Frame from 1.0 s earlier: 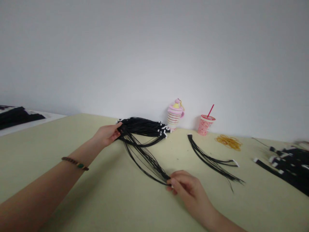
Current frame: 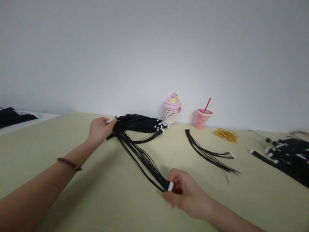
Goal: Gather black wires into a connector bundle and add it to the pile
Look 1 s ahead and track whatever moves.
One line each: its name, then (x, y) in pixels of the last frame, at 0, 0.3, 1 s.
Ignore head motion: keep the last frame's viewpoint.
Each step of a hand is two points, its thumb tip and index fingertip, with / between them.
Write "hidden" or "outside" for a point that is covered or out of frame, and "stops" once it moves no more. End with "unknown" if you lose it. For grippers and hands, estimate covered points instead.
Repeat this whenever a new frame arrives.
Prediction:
black wire bundle with white connectors: (142, 159) (142, 160) (122, 162)
left hand: (116, 121)/(113, 127) (118, 125)/(112, 131) (167, 183)/(163, 190)
right hand: (164, 198)/(169, 188) (163, 200)/(169, 188) (161, 206)/(168, 191)

